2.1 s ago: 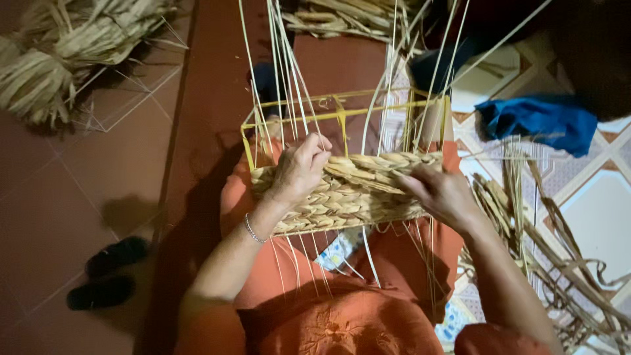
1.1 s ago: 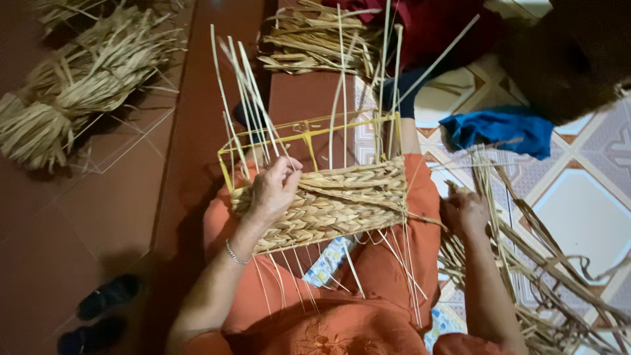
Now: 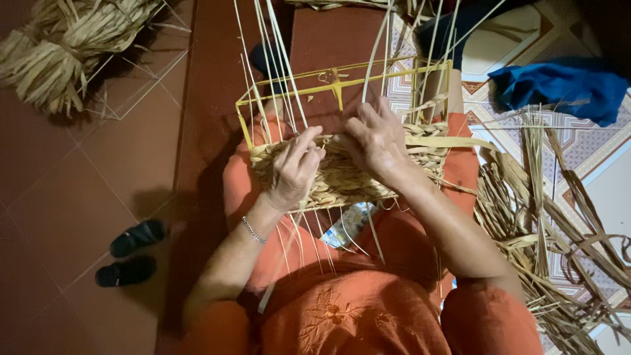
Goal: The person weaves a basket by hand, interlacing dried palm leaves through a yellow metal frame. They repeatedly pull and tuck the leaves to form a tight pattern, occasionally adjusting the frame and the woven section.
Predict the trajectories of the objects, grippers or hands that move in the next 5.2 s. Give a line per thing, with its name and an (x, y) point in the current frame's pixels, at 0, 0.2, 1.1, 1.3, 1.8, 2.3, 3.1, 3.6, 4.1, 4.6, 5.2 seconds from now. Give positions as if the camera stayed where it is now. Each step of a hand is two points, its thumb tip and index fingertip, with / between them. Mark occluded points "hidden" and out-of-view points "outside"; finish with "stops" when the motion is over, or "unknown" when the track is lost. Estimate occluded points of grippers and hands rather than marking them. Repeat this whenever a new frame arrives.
dried palm leaf strip: (444, 142) (445, 141) (471, 133) (453, 139) (450, 163) (451, 162) (462, 176) hidden hidden hidden hidden
left hand: (321, 149)/(311, 154) (320, 150)/(312, 152) (324, 144)/(333, 123) (319, 133)/(324, 116) (324, 130)/(326, 136) (302, 143)/(307, 131) (247, 135)/(251, 133) (246, 132)/(250, 131) (317, 120)/(318, 113) (353, 112)/(348, 114) (358, 146)/(350, 135)
right hand: (338, 135)/(348, 131) (341, 133)/(346, 127) (379, 127)/(375, 120) (369, 108)/(361, 103) (341, 119)/(333, 106) (362, 108)/(353, 99) (393, 131)/(386, 137) (479, 127)/(466, 134) (414, 172)/(423, 157) (397, 159)/(400, 149) (403, 120)/(404, 111)

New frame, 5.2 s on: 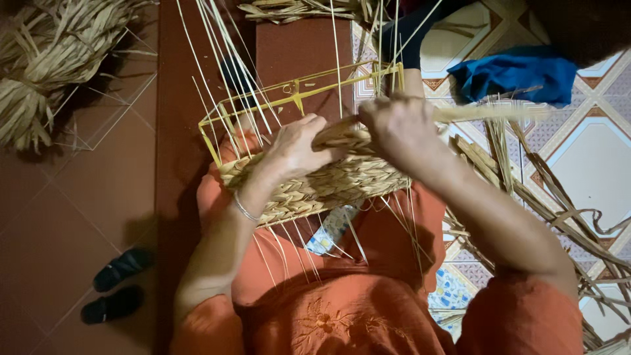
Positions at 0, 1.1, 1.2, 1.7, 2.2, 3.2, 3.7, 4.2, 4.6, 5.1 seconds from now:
partly woven basket on yellow metal frame: (308, 151) (302, 146) (303, 147) (305, 148) (309, 148) (327, 144) (331, 142) (319, 135) (312, 143) (307, 141)
dried palm leaf strip: hidden hidden hidden hidden hidden (585, 218) (589, 227) (533, 164) (473, 138) (442, 142)
left hand: (332, 150)/(323, 140) (317, 118)/(317, 96) (315, 118)/(326, 106) (334, 148)/(339, 131) (338, 131)/(340, 127) (331, 121)/(331, 111) (334, 125)/(332, 116) (339, 129)/(339, 125) (340, 146)/(341, 146) (335, 142)/(335, 142)
right hand: (371, 120)/(370, 111) (369, 146)/(359, 131) (369, 146)/(355, 134) (371, 125)/(366, 119) (367, 120)/(372, 116) (494, 179)/(498, 183) (481, 159)/(492, 155) (512, 155)/(514, 155) (368, 132)/(375, 123) (350, 132)/(364, 122)

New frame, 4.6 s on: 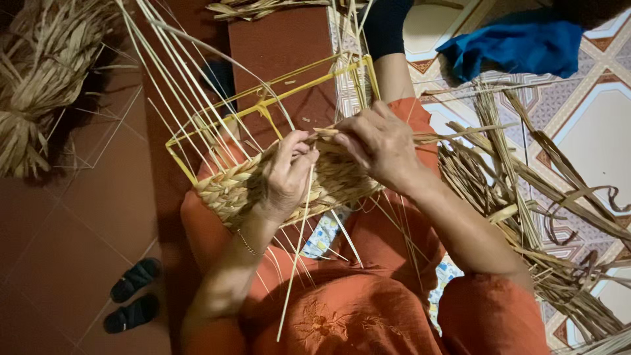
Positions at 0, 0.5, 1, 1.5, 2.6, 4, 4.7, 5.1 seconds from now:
dried palm leaf strip: (434, 137) (407, 142) (420, 140) (417, 161) hidden hidden hidden hidden
left hand: (314, 151)/(315, 152) (309, 148)/(308, 149) (301, 120)/(310, 99) (321, 109)/(321, 114) (328, 137)/(326, 135) (346, 137)/(354, 132) (346, 123)/(347, 124) (343, 120)/(344, 121)
right hand: (337, 136)/(343, 127) (323, 136)/(335, 126) (350, 148)/(349, 133) (349, 158)/(350, 146) (341, 121)/(367, 110) (382, 110)/(382, 100) (392, 111)/(398, 103) (371, 116)/(389, 107)

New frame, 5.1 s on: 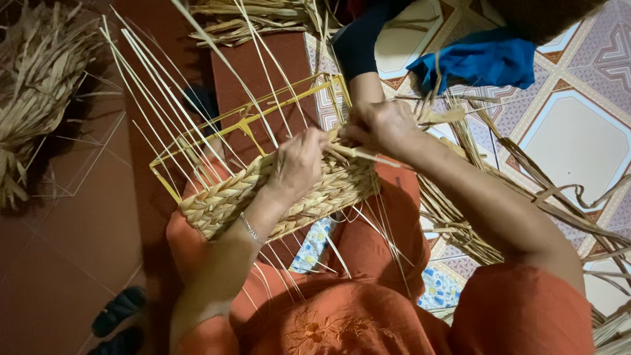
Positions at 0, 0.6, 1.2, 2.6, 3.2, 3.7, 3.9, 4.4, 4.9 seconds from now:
left hand: (319, 136)/(321, 136) (316, 119)/(315, 99) (328, 148)/(338, 123) (326, 123)/(322, 112) (337, 143)/(345, 125) (330, 123)/(326, 127) (331, 123)/(321, 110) (343, 133)/(334, 113) (357, 143)/(342, 136)
right hand: (345, 131)/(362, 121) (373, 151)/(368, 133) (380, 115)/(387, 110) (356, 126)/(371, 119) (392, 123)/(397, 118) (340, 102)/(346, 101) (353, 94)/(355, 102) (348, 113)/(343, 104) (348, 103)/(336, 103)

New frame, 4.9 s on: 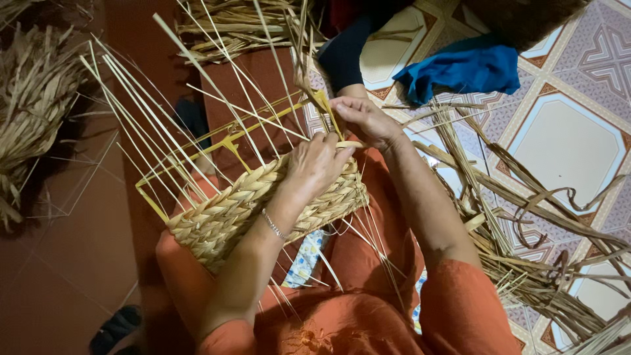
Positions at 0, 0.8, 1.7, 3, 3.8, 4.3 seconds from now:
left hand: (348, 150)/(334, 143) (300, 205)/(304, 197) (312, 219)/(317, 211) (279, 152)/(308, 144) (318, 133)/(324, 114) (327, 136)/(305, 104)
right hand: (338, 111)/(327, 111) (423, 60)/(414, 64) (483, 12)/(471, 15) (349, 123)/(357, 123) (341, 106)/(328, 111) (336, 112)/(332, 113)

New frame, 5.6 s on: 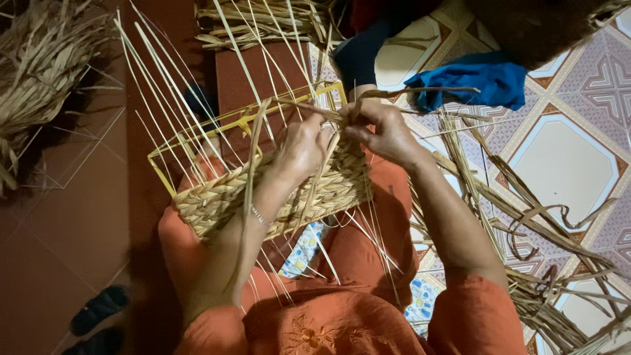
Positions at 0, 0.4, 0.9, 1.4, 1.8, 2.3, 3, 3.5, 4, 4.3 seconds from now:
left hand: (323, 127)/(324, 127) (334, 121)/(325, 109) (337, 165)/(337, 162) (290, 147)/(289, 141) (296, 176)/(310, 156) (303, 148)/(300, 132) (313, 171)/(309, 155) (287, 230)/(274, 217) (270, 160)/(270, 145) (270, 153)/(268, 134)
right hand: (346, 131)/(345, 118) (349, 124)/(341, 113) (340, 119)/(340, 111) (336, 130)/(342, 130) (333, 118)/(339, 97) (339, 143)/(327, 128) (327, 139)/(318, 130) (319, 131)/(324, 125) (313, 144)/(297, 131) (307, 153)/(298, 139)

